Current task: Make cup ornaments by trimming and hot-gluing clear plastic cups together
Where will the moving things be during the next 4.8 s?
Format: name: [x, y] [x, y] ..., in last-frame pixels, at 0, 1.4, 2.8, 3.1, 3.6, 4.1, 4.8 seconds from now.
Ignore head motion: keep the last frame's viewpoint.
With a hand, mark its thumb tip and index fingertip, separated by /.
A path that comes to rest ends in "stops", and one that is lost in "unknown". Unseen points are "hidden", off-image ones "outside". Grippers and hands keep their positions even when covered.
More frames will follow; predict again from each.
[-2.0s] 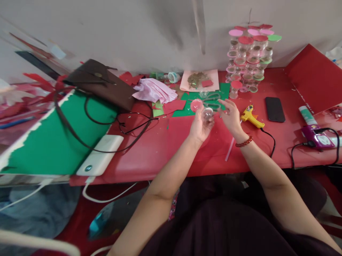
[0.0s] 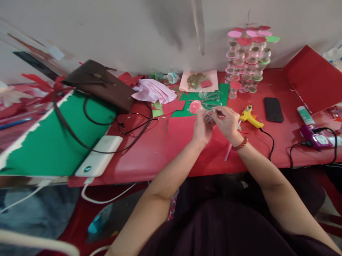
right hand: [214, 112]/[209, 112] [212, 112]/[211, 114] [217, 111]/[212, 113] [217, 110]/[214, 112] [220, 106]/[217, 105] [213, 110]/[209, 107] [214, 112]/[209, 111]

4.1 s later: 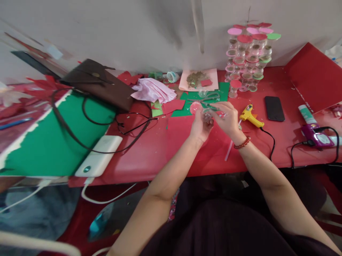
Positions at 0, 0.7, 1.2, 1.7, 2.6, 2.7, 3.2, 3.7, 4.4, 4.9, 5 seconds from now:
joined clear plastic cups with red cap: [203, 112] [202, 112] [201, 110] [202, 109] [201, 109] [201, 109] [200, 105] [202, 107] [197, 107] [203, 109] [203, 109]
left hand: [200, 102]/[207, 112] [206, 103]/[210, 113] [207, 102]/[207, 111] [210, 104]/[208, 114] [201, 102]/[208, 108] [199, 101]/[207, 107] [201, 101]/[207, 106] [205, 102]/[208, 110] [198, 99]/[205, 107] [204, 103]/[209, 110] [205, 103]/[209, 112]
right hand: [213, 109]/[209, 106] [214, 111]/[209, 110] [213, 110]/[209, 110] [215, 112]/[211, 114] [217, 105]/[215, 105] [217, 105]/[215, 106] [219, 107]/[217, 106] [213, 110]/[209, 113] [224, 99]/[222, 107] [210, 111]/[206, 110] [211, 112]/[206, 112]

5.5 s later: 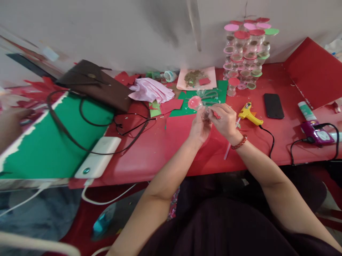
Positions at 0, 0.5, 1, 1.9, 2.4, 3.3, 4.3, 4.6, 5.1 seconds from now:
joined clear plastic cups with red cap: [201, 107] [201, 108] [202, 107] [200, 107] [203, 107] [208, 106] [208, 113] [210, 112] [215, 110]
left hand: [203, 105]/[205, 112] [202, 103]/[208, 108] [203, 102]/[207, 109] [187, 99]/[206, 105] [193, 100]/[209, 108] [202, 104]/[199, 104] [211, 110]/[202, 114] [211, 111]/[206, 109] [214, 120]/[205, 95]
right hand: [211, 110]/[206, 110] [213, 107]/[208, 107] [214, 108]/[209, 111] [216, 105]/[214, 109] [211, 109]/[212, 107] [224, 100]/[219, 103] [220, 104]/[210, 101] [222, 100]/[212, 101] [224, 99]/[216, 102]

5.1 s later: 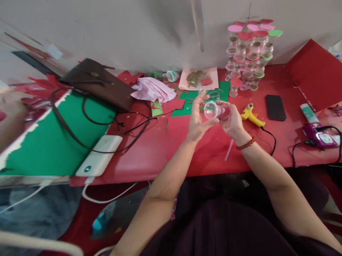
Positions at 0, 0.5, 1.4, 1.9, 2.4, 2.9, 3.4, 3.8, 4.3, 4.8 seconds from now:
joined clear plastic cups with red cap: [217, 111] [215, 111] [215, 109] [212, 110] [216, 112] [213, 114] [212, 113] [214, 110] [210, 104] [203, 104]
left hand: [216, 121]/[207, 95] [218, 115]/[210, 98] [224, 118]/[215, 107] [216, 116]/[208, 106] [217, 117]/[214, 106] [217, 114]/[214, 108] [215, 112]/[214, 107] [222, 122]/[215, 104] [212, 106]/[220, 110] [200, 100]/[216, 105]
right hand: [226, 100]/[218, 103] [225, 100]/[216, 103] [222, 103]/[212, 101] [229, 100]/[224, 97] [221, 108]/[216, 105] [220, 107]/[217, 108] [222, 104]/[218, 110] [220, 103]/[222, 105] [219, 103]/[221, 108] [209, 110]/[213, 116]

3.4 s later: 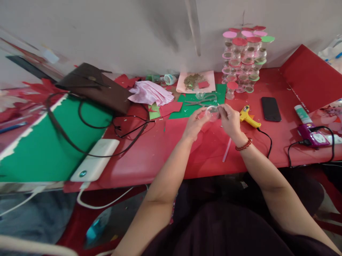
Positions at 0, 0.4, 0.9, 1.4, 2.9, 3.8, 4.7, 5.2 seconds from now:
joined clear plastic cups with red cap: [209, 115] [211, 112] [207, 107] [200, 107] [202, 107] [200, 106] stops
left hand: [212, 114]/[211, 109] [219, 124]/[212, 106] [208, 108]/[217, 112] [197, 103]/[213, 107] [203, 105]/[214, 107] [202, 106]/[208, 99] [199, 105]/[205, 99] [197, 105]/[208, 100]
right hand: [219, 107]/[215, 112] [216, 105]/[218, 108] [215, 105]/[218, 110] [206, 112]/[210, 118] [210, 115]/[212, 119] [205, 113]/[207, 119] [204, 115]/[205, 122] [205, 116]/[206, 121]

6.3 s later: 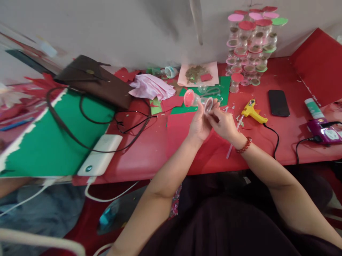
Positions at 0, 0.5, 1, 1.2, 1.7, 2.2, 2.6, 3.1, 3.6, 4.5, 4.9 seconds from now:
joined clear plastic cups with red cap: [199, 102] [200, 106] [195, 108] [193, 106] [196, 108] [192, 108] [193, 109] [194, 109] [195, 110] [193, 109] [192, 111]
left hand: [198, 98]/[208, 94] [200, 101]/[212, 101] [193, 98]/[207, 103] [192, 98]/[205, 101] [196, 99]/[206, 106] [186, 96]/[204, 102] [188, 96]/[204, 101] [190, 98]/[205, 103] [191, 97]/[206, 105] [190, 98]/[204, 103] [188, 101]/[203, 106]
right hand: [208, 117]/[208, 119] [209, 118]/[211, 122] [211, 116]/[211, 119] [206, 119]/[208, 118] [207, 121]/[211, 122] [208, 115]/[210, 115] [203, 120]/[201, 117] [205, 121]/[202, 121] [205, 121]/[203, 122] [204, 122]/[201, 123] [207, 120]/[205, 119]

